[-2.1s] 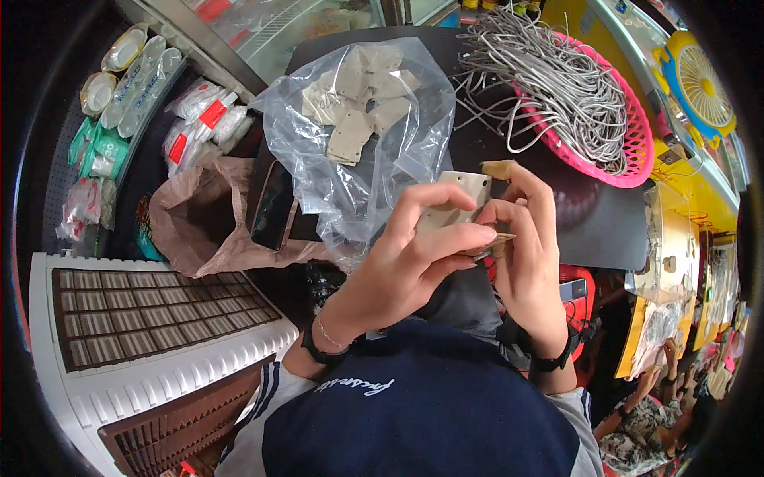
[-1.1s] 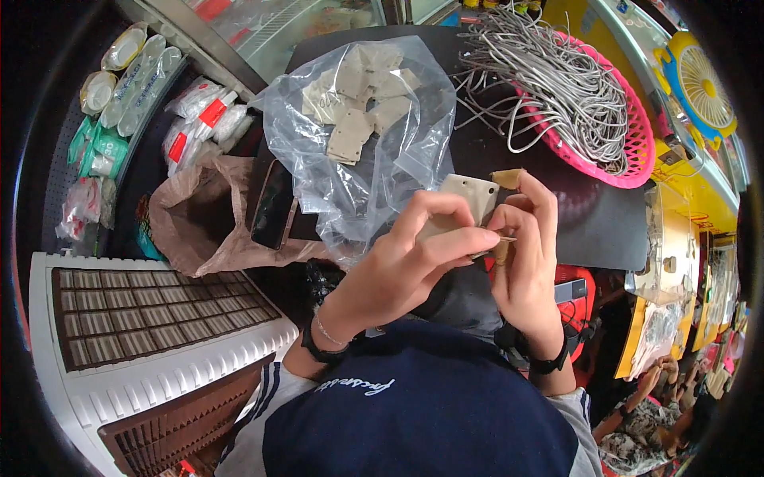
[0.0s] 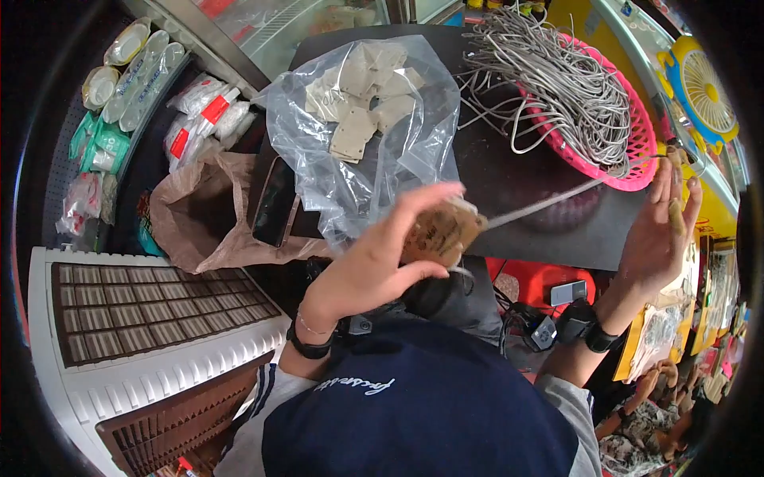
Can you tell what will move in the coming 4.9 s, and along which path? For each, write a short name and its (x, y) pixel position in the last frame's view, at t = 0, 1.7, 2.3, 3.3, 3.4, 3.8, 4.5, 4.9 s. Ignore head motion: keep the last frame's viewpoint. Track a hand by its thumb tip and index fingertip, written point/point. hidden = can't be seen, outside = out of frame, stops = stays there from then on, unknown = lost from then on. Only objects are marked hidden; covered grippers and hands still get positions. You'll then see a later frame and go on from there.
stack of brown and beige cardboard tags: (442, 233) (448, 199) (457, 190) (474, 234) (476, 222) (448, 219) (465, 239) (453, 245)
grey cord: (549, 200) (501, 172) (500, 179) (512, 221) (506, 204) (559, 218) (510, 214) (500, 249)
left hand: (442, 271)/(452, 195) (454, 235)/(420, 151) (461, 230)/(469, 194) (453, 229)/(477, 198) (449, 232)/(472, 199) (431, 247)/(446, 198) (455, 283)/(472, 242) (454, 296)/(449, 219)
right hand: (674, 204)/(680, 171) (487, 233)/(494, 207) (477, 233)/(492, 205) (488, 232)/(478, 224) (506, 217)/(497, 211) (672, 213)/(659, 186) (521, 221)/(518, 204) (507, 247)/(508, 227)

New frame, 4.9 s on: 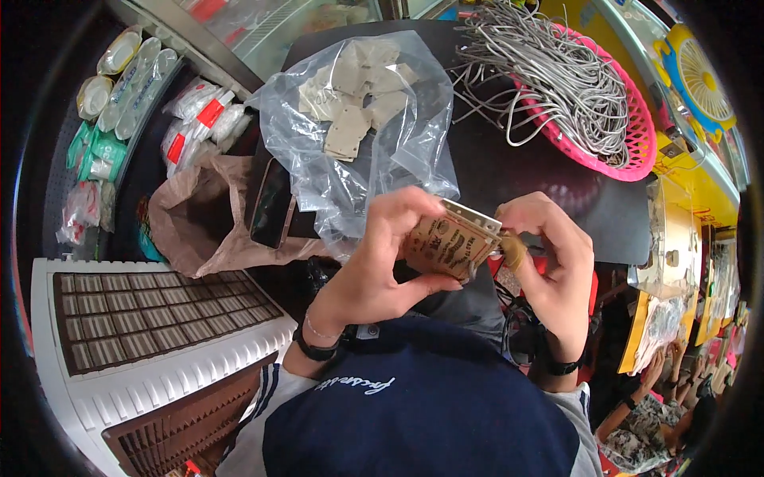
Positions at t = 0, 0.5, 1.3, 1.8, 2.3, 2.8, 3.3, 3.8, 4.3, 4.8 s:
stack of brown and beige cardboard tags: (451, 241) (458, 257) (458, 263) (454, 259) (463, 260) (448, 244) (427, 239) (416, 214) (436, 215) (446, 218)
grey cord: (499, 244) (533, 249) (508, 285) (503, 283) (579, 218) (510, 164) (485, 246) (539, 219) (473, 203) (488, 201)
left hand: (454, 293)/(446, 215) (453, 291)/(465, 230) (460, 309)/(465, 238) (462, 299)/(468, 230) (450, 294)/(480, 241) (450, 303)/(453, 198) (435, 285)/(437, 197) (435, 255)/(421, 170) (456, 253)/(432, 168) (453, 251)/(439, 176)
right hand: (506, 242)/(507, 222) (516, 248)/(515, 223) (502, 256)/(504, 240) (505, 253)/(499, 230) (684, 189)/(681, 163) (507, 253)/(504, 221) (505, 264)/(531, 251) (683, 242)/(665, 245) (506, 217)/(499, 195) (507, 220)/(504, 189)

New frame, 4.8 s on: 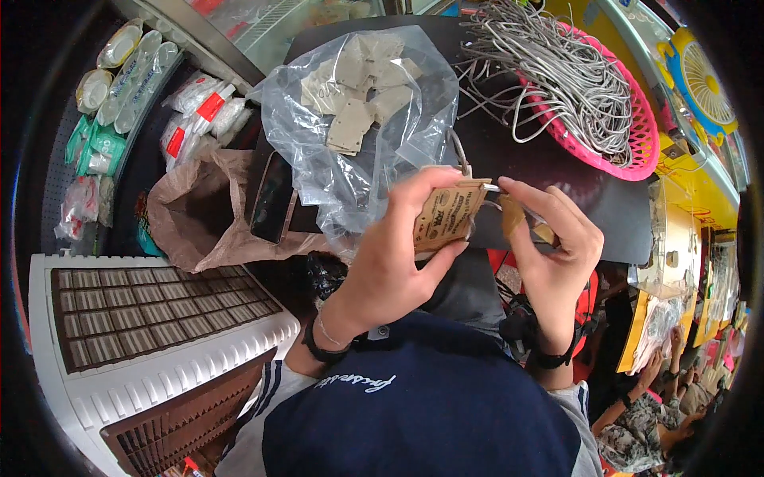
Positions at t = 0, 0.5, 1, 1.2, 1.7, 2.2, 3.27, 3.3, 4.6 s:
stack of brown and beige cardboard tags: (449, 213) (457, 216) (469, 220) (467, 215) (475, 220) (473, 226) (470, 255) (473, 257) (480, 215)
grey cord: (492, 197) (498, 199) (473, 151) (472, 147) (492, 147) (498, 177) (578, 222) (581, 225) (518, 166)
left hand: (456, 247)/(443, 171) (462, 248)/(453, 170) (471, 250)/(475, 189) (468, 245)/(478, 194) (459, 241)/(494, 192) (449, 245)/(484, 199) (447, 282)/(476, 211) (446, 285)/(476, 213) (460, 250)/(439, 165)
right hand: (510, 217)/(508, 185) (508, 214)/(515, 198) (500, 222)/(513, 206) (500, 218)/(511, 198) (506, 223)/(504, 210) (521, 218)/(517, 198) (647, 171)/(643, 154) (655, 171)/(651, 155) (513, 215)/(530, 190)

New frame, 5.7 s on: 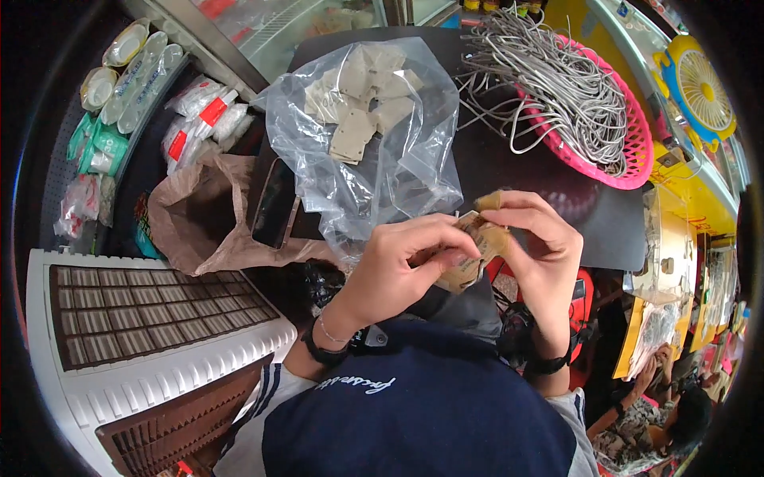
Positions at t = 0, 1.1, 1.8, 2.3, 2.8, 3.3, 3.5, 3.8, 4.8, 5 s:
stack of brown and beige cardboard tags: (474, 248) (462, 224) (460, 225) (455, 221) (447, 229) (449, 247) (457, 250) (442, 237) (419, 284) (428, 312)
grey cord: hidden (491, 160) (485, 174) (478, 175) (476, 192) (482, 205) (484, 195) (504, 187) (449, 237) (472, 256)
left hand: (454, 257)/(468, 231) (468, 271)/(468, 213) (466, 271)/(468, 226) (461, 264)/(461, 220) (453, 282)/(454, 222) (446, 296)/(459, 241) (452, 296)/(467, 246) (445, 287)/(451, 234) (435, 290)/(412, 260) (431, 306)/(436, 291)
right hand: (497, 227)/(491, 205) (492, 243)/(502, 231) (503, 219)/(501, 212) (494, 230)/(502, 222) (514, 215)/(517, 193) (501, 225)/(499, 215) (500, 218)/(493, 212) (528, 191)/(527, 187) (455, 276)/(446, 264) (475, 270)/(460, 260)

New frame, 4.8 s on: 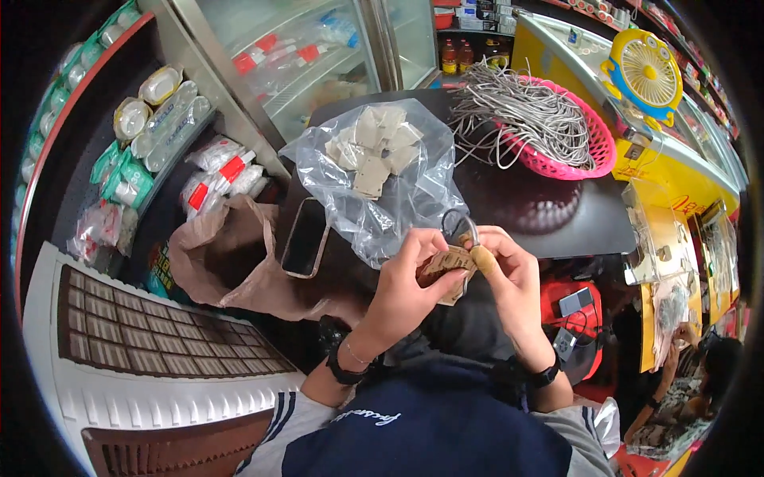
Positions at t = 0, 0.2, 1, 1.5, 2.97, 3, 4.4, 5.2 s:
stack of brown and beige cardboard tags: (448, 270) (457, 298) (457, 315) (457, 326) (468, 338) (468, 340) (435, 340) (431, 352)
grey cord: (466, 223) (486, 237) (498, 237) (499, 251) (453, 306) (453, 307) (443, 293) (419, 274)
left hand: (461, 274)/(440, 248) (459, 294)/(462, 276) (465, 321)/(475, 301) (445, 329)/(469, 310) (440, 307)/(449, 297) (440, 308)/(449, 298) (436, 282)/(438, 269) (401, 233)/(402, 226)
right hand: (476, 254)/(467, 247) (491, 246)/(477, 245) (510, 215)/(495, 207) (511, 233)/(500, 215) (464, 316)/(463, 307) (463, 316)/(462, 308) (451, 324)/(451, 297) (447, 343)/(419, 309)

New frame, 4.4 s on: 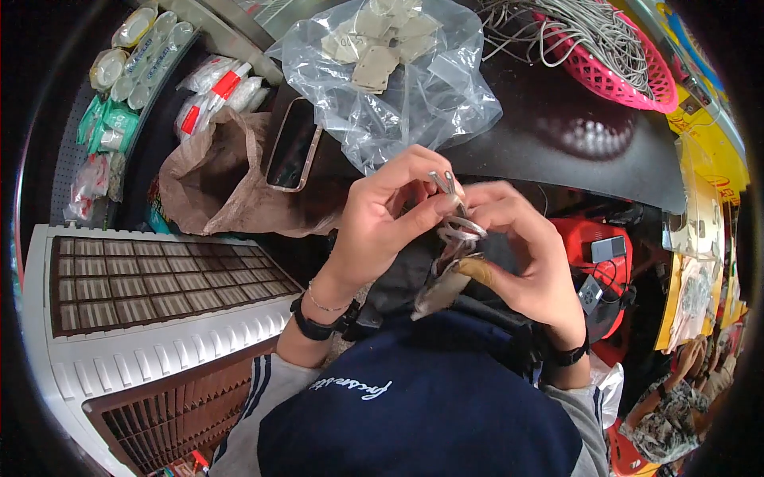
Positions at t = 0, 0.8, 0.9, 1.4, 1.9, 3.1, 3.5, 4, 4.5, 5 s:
stack of brown and beige cardboard tags: (442, 289) (435, 305) (436, 308) (456, 290) (493, 263) hidden hidden hidden hidden hidden
grey cord: (458, 222) (423, 191) (422, 191) (439, 186) (468, 165) hidden hidden hidden hidden hidden
beige cardboard tag: (375, 67) (375, 67) (375, 67) (375, 67) (375, 67) (375, 67) (375, 67) (379, 71) (383, 64) (392, 70)
left hand: (449, 205)/(453, 186) (395, 129)/(400, 119) (389, 124)/(392, 114) (417, 130)/(412, 121) (426, 139)/(424, 109) (369, 136)/(370, 117) (369, 97)/(362, 81) (388, 91)/(364, 63) (385, 82)/(371, 48) (392, 96)/(380, 63)
right hand: (467, 266)/(469, 229) (459, 291)/(422, 243) (460, 294)/(422, 243) (457, 276)/(434, 248) (500, 262)/(483, 222) (700, 218)/(696, 221) (699, 139)/(693, 132) (670, 102)/(667, 93) (649, 87)/(648, 81) (636, 45)/(628, 45)

